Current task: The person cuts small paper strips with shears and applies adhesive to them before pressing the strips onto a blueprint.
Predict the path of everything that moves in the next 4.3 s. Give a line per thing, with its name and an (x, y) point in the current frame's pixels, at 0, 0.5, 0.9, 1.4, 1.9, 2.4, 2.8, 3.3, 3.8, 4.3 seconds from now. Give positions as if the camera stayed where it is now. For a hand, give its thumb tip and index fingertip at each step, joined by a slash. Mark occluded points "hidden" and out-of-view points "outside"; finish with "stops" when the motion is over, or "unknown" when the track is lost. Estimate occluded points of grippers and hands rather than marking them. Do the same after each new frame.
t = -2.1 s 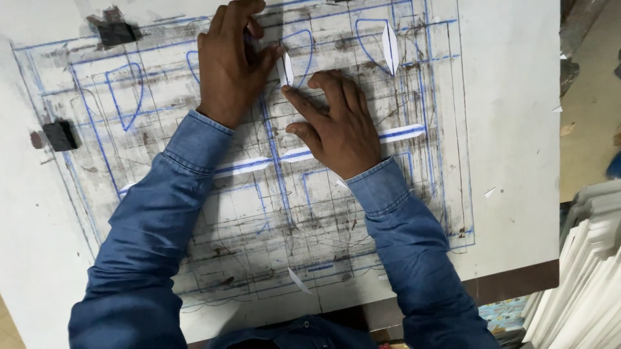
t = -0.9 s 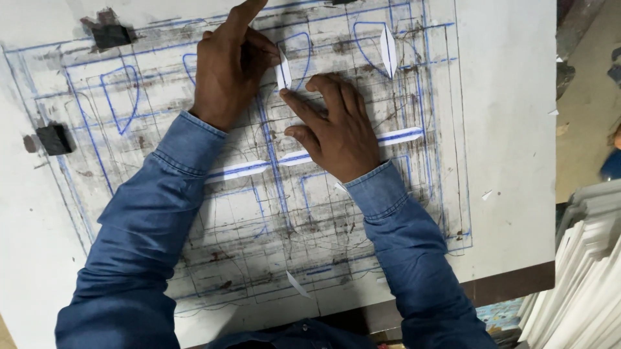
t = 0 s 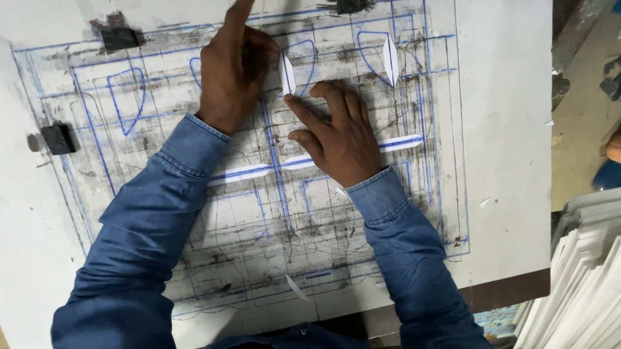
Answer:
small pointed white paper strip: (287, 74) (290, 75) (288, 80) (287, 73) (287, 66) (287, 58) stops
left hand: (269, 49)/outside (282, 56)/(273, 3) (284, 82)/(269, 2) (275, 67)/outside (296, 67)/outside (295, 31)/outside (295, 4)/outside outside (237, 232)/(246, 203) (255, 281)/(272, 260)
right hand: (289, 136)/(288, 99) (291, 135)/(290, 98) (289, 143)/(289, 106) (293, 124)/(292, 89) (293, 110)/(296, 77) (293, 101)/(292, 75) (293, 97)/(291, 72) (300, 81)/(307, 64) (349, 206)/(353, 193) (389, 315)/(400, 313)

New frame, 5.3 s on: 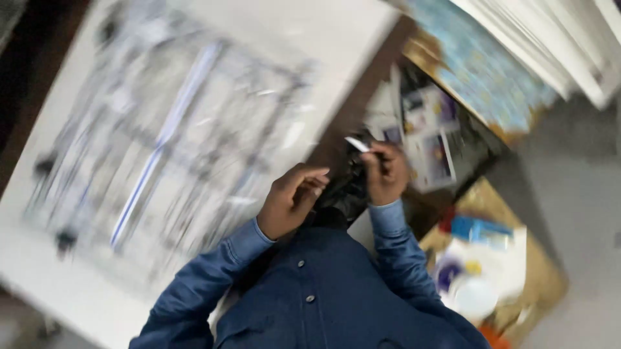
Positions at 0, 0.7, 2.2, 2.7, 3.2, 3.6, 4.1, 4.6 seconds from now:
small pointed white paper strip: (358, 144) (405, 297) (439, 320) (433, 318) (432, 321) (424, 313) (449, 266) (320, 181)
left hand: (315, 189)/(324, 168) (438, 254)/(466, 243) outside outside outside (499, 346)/(513, 347) (493, 288)/(498, 285) (296, 194)/(274, 180)
right hand: (370, 152)/(377, 147) (435, 317)/(437, 319) outside (496, 347)/outside (493, 346)/outside (489, 331)/(494, 337) (484, 267)/(490, 272) (326, 182)/(327, 181)

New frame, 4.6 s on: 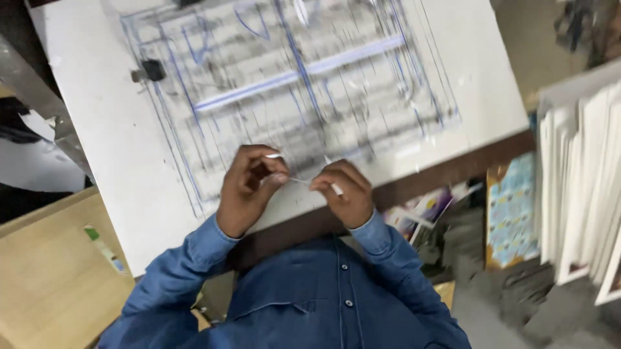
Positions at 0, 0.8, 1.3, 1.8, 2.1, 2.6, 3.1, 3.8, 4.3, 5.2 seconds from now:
small pointed white paper strip: (301, 181) (265, 23) (269, 16) (268, 14) (270, 17) (269, 17) (269, 20) (268, 19) (268, 13) (268, 13)
small pointed white paper strip: hidden (333, 140) (333, 140) (333, 140) (333, 140) (333, 140) (333, 140) (333, 140) (333, 140) (272, 53)
left hand: (285, 175)/(274, 152) (258, 1)/outside outside outside outside outside outside outside outside (270, 48)/(245, 20)
right hand: (313, 180)/(315, 179) (268, 14)/(272, 9) (267, 10)/(276, 5) (269, 11)/outside (269, 12)/outside (269, 12)/outside (270, 15)/outside (268, 16)/(265, 1) outside outside

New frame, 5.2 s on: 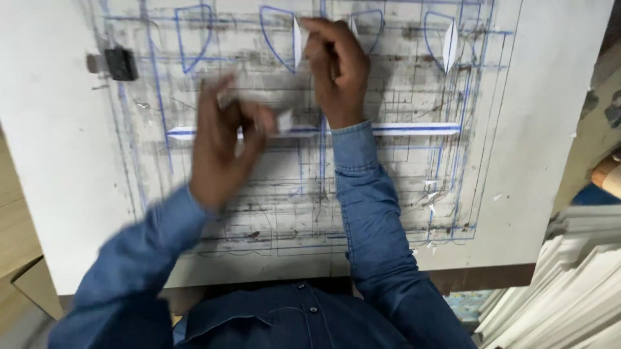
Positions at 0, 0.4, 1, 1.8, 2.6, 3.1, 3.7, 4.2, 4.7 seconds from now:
small pointed white paper strip: (283, 122) (299, 67) (293, 73) (291, 88) (312, 64) hidden hidden (304, 45) (295, 45)
left hand: (277, 134)/(252, 88) (298, 58)/outside (317, 69)/(310, 34) (306, 73)/(304, 51) (300, 67)/(295, 54) (284, 48)/(302, 2) (279, 48)/outside (282, 49)/outside (292, 45)/outside
right hand: (314, 47)/(311, 23) (325, 45)/(323, 34) (314, 61)/(314, 47) (309, 61)/(312, 44) (326, 55)/(327, 49) (314, 57)/(316, 49) (311, 58)/(314, 52) (306, 53)/(316, 48) (305, 56)/(313, 50)

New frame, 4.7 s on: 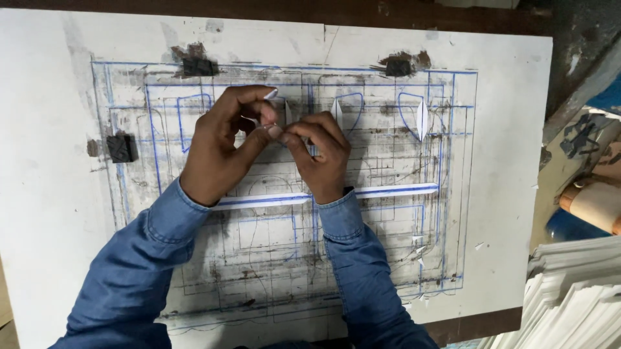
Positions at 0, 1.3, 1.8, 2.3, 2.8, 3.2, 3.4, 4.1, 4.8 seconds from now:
small pointed white paper strip: (275, 128) (281, 108) (284, 109) (282, 110) (282, 113) (281, 111) (271, 125) stops
left hand: (273, 132)/(271, 94) (282, 103)/(267, 59) (282, 109)/(259, 42) (282, 111)/(265, 49) (272, 99)/(255, 46) (279, 95)/(258, 46) (270, 91)/(253, 48) (263, 101)/(267, 49) (254, 104)/(265, 48)
right hand: (285, 133)/(291, 129) (288, 128)/(296, 125) (285, 127)/(295, 125) (283, 129)/(294, 127) (281, 130)/(294, 129) (286, 126)/(295, 126) (285, 124)/(299, 125) (283, 130)/(297, 124) (268, 144)/(291, 129)

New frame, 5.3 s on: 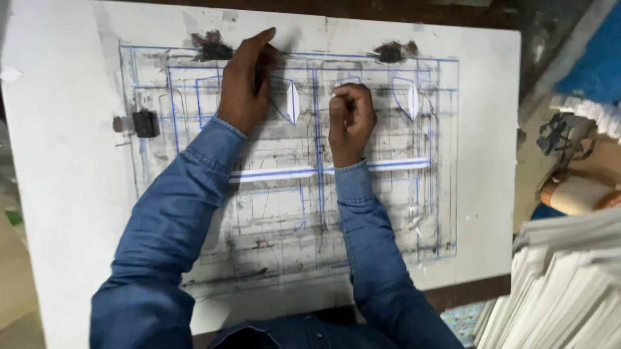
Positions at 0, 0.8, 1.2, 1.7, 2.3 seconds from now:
left hand: (258, 74)/(273, 29) (202, 31)/(210, 25) (371, 292)/(387, 285) outside outside
right hand: (336, 96)/(336, 93) (385, 288)/(393, 284) (341, 314)/(347, 312) outside outside

